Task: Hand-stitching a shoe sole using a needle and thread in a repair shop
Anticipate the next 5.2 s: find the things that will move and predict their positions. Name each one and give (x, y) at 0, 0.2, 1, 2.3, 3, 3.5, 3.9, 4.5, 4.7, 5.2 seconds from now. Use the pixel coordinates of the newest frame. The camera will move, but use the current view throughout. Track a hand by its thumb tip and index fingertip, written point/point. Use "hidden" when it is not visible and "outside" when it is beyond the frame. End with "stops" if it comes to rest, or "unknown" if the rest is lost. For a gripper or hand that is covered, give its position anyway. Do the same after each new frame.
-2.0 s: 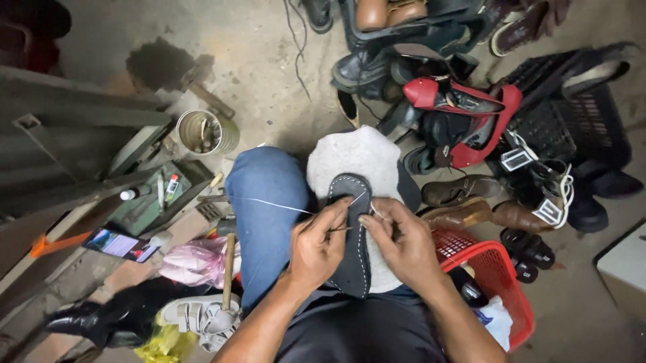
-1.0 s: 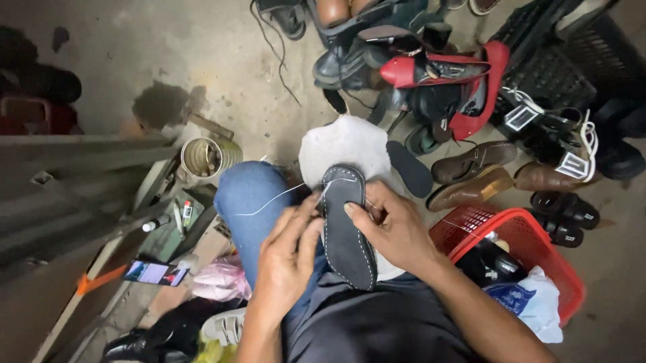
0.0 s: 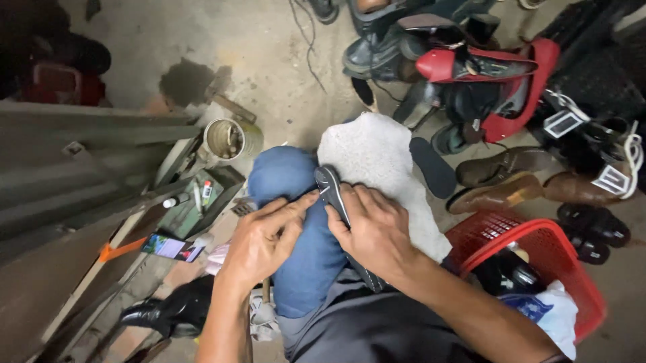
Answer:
black stitched shoe sole: (346, 228) (341, 232) (339, 240) (343, 239) (343, 239) (346, 236) stops
stitching awl needle: (314, 198) (309, 198) (306, 196) (307, 197) (286, 213) (303, 213) (311, 213) (293, 227) (221, 270) (282, 221)
white thread: (323, 186) (323, 186) (322, 184) (313, 193) (298, 196) (305, 198) (312, 201) (309, 204) (286, 216) (291, 210)
left hand: (300, 212)/(324, 197) (293, 209)/(317, 197) (299, 200)/(312, 197) (318, 198)/(305, 204) (294, 214)/(291, 232) (312, 215)/(313, 205) (313, 207)/(309, 218) (305, 231)/(302, 232) (227, 267)/(230, 276) (296, 218)/(290, 195)
right hand: (328, 205)/(342, 190) (319, 207)/(333, 192) (418, 154)/(428, 142) (345, 194)/(316, 176) (382, 227)/(369, 232) (328, 213)/(339, 193) (336, 209)/(347, 197) (339, 212)/(351, 196) (372, 203)/(368, 190) (353, 192)/(350, 178)

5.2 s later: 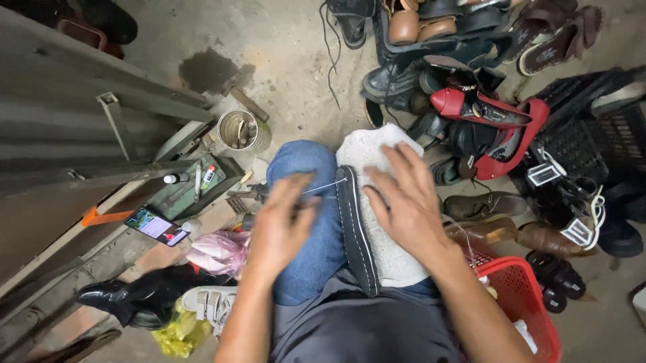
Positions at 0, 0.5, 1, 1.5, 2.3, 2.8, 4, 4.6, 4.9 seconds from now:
black stitched shoe sole: (356, 232) (356, 232) (356, 228) (384, 238) (376, 239) (362, 242) (355, 246) (355, 246) (356, 241)
stitching awl needle: (298, 205) (338, 200) (308, 192) (363, 211) (351, 199) (338, 195) (340, 193) (339, 190) (339, 188)
white thread: (323, 187) (342, 178) (331, 187) (331, 187) (331, 187) (331, 187) (360, 183) (355, 179) (353, 176)
left hand: (312, 204)/(310, 182) (332, 201)/(341, 184) (309, 206)/(318, 191) (341, 226)/(358, 203) (338, 211)/(353, 206) (324, 204)/(339, 203) (340, 194)/(333, 206) (342, 194)/(334, 200) (342, 195)/(336, 196)
right hand: (370, 188)/(370, 175) (401, 182)/(396, 194) (345, 212)/(363, 191) (385, 215)/(384, 200) (362, 214)/(374, 201) (343, 213)/(352, 201) (370, 193)/(359, 189) (371, 191)/(359, 164) (365, 194)/(343, 161)

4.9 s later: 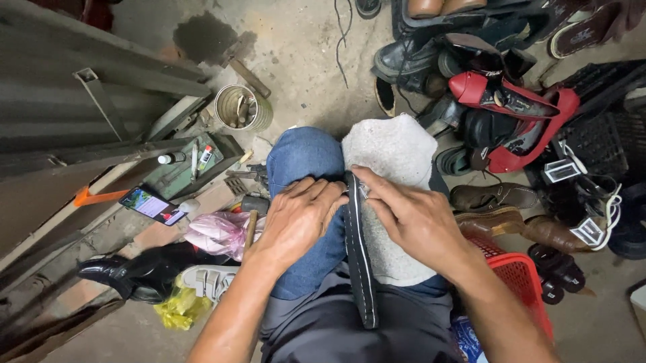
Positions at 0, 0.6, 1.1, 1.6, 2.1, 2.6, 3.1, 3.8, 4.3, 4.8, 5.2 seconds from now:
black stitched shoe sole: (359, 249) (359, 249) (359, 249) (362, 252) (364, 252) (359, 252) (358, 252) (358, 252) (392, 247) (393, 246) (377, 240)
stitching awl needle: (344, 190) (273, 223) (292, 206) (333, 226) (349, 193) (236, 236) (289, 212) (339, 212) (362, 210) (375, 205) (350, 207)
white thread: (361, 188) (313, 202) (330, 183) (345, 206) (356, 188) (310, 204) (317, 199) (365, 207) (312, 211) stops
left hand: (347, 198)/(340, 198) (311, 227)/(276, 231) (309, 213)/(314, 210) (345, 217)/(335, 233) (349, 194)/(353, 190) (228, 238)/(236, 248) (308, 212)/(304, 182) (337, 215)/(345, 197) (351, 234)/(361, 200) (356, 232)/(372, 205) (332, 227)/(349, 207)
right hand: (372, 200)/(350, 163) (374, 200)/(345, 184) (361, 227)/(371, 179) (358, 225)/(367, 175) (361, 224)/(374, 178) (353, 230)/(364, 186) (468, 206)/(447, 241) (363, 258)/(370, 219) (400, 250)/(399, 202) (401, 250)/(401, 202) (373, 244)/(379, 197)

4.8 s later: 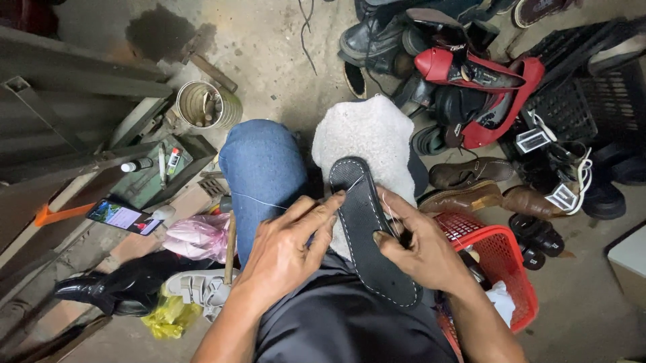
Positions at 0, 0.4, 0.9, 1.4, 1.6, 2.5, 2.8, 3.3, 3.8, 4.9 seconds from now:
black stitched shoe sole: (369, 232) (351, 229) (336, 226) (325, 238) (325, 238) (327, 244) (326, 240) (324, 240) (328, 240) (335, 241)
stitching awl needle: (344, 193) (318, 198) (306, 183) (301, 184) (306, 187) (305, 193) (272, 204) (272, 218) (290, 203) (303, 204)
white thread: (283, 207) (283, 207) (283, 207) (319, 182) (322, 183) (329, 190) (290, 194) (298, 194) (301, 186) (316, 189)
left hand: (327, 222)/(341, 193) (302, 220)/(318, 198) (281, 197)/(307, 187) (286, 197)/(300, 190) (291, 202)/(307, 197) (311, 198)/(299, 201) (305, 205)/(270, 212) (291, 222)/(278, 233) (292, 198)/(298, 185) (312, 203)/(313, 198)
right hand: (378, 235)/(374, 187) (347, 233)/(350, 183) (325, 230)/(325, 185) (395, 177)/(396, 177) (386, 169)/(391, 151) (347, 202)/(328, 169) (333, 196)/(314, 158) (346, 210)/(332, 221) (309, 230)/(324, 180) (324, 226)/(337, 201)

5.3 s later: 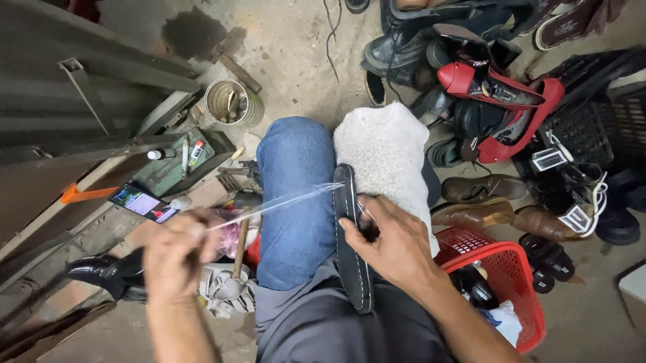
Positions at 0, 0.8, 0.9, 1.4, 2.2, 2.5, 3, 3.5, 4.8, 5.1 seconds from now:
black stitched shoe sole: (351, 238) (350, 234) (350, 234) (352, 232) (379, 225) (373, 223) (357, 228) (356, 227) (355, 325) (346, 326)
stitching awl needle: (200, 239) (333, 213) (336, 215) (328, 210) (370, 186) (364, 188) (335, 189) (343, 183) (335, 272) (329, 265)
white thread: (288, 201) (365, 194) (365, 196) (282, 198) (321, 189) (321, 189) (321, 189) (321, 189) (355, 284) (334, 291)
left hand: (205, 226)/(210, 242) (326, 208)/(333, 195) (328, 209)/(335, 197) (333, 211)/(344, 194) (347, 217)/(366, 189) (340, 214)/(360, 189) (314, 209)/(331, 191) (325, 196)/(345, 192) (329, 282)/(336, 273) (331, 277)/(325, 266)
right hand: (344, 224)/(358, 202) (402, 189)/(400, 206) (391, 204)/(393, 221) (355, 254)/(361, 201) (389, 233)/(392, 204) (382, 235)/(388, 203) (349, 223)/(358, 187) (346, 218)/(352, 189) (371, 288)/(359, 262) (376, 287)/(339, 265)

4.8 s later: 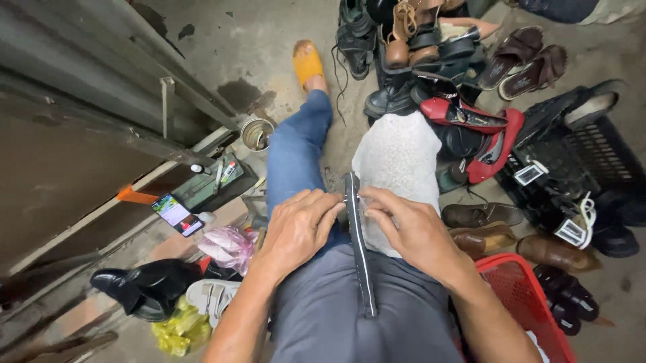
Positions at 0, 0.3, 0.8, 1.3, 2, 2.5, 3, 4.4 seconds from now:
black stitched shoe sole: (360, 245) (353, 245) (338, 220) (336, 202) (340, 199) (340, 199) (339, 200) (347, 190)
stitching awl needle: (343, 200) (339, 200) (318, 182) (314, 164) (290, 178) (313, 187) (312, 173) (332, 185)
white thread: (358, 197) (342, 199) (319, 185) (321, 161) (318, 159) (322, 153) (324, 156) (347, 159)
left hand: (339, 204)/(344, 204) (340, 206)/(336, 204) (322, 184)/(316, 185) (325, 166)/(306, 174) (300, 172)/(292, 193) (319, 189)/(321, 175) (322, 169)/(318, 183) (324, 186)/(334, 171)
right hand: (372, 212)/(362, 189) (376, 208)/(347, 188) (350, 181)/(326, 172) (352, 167)/(327, 160) (377, 182)/(365, 179) (338, 180)/(343, 179) (335, 198)/(350, 199) (358, 175)/(356, 161)

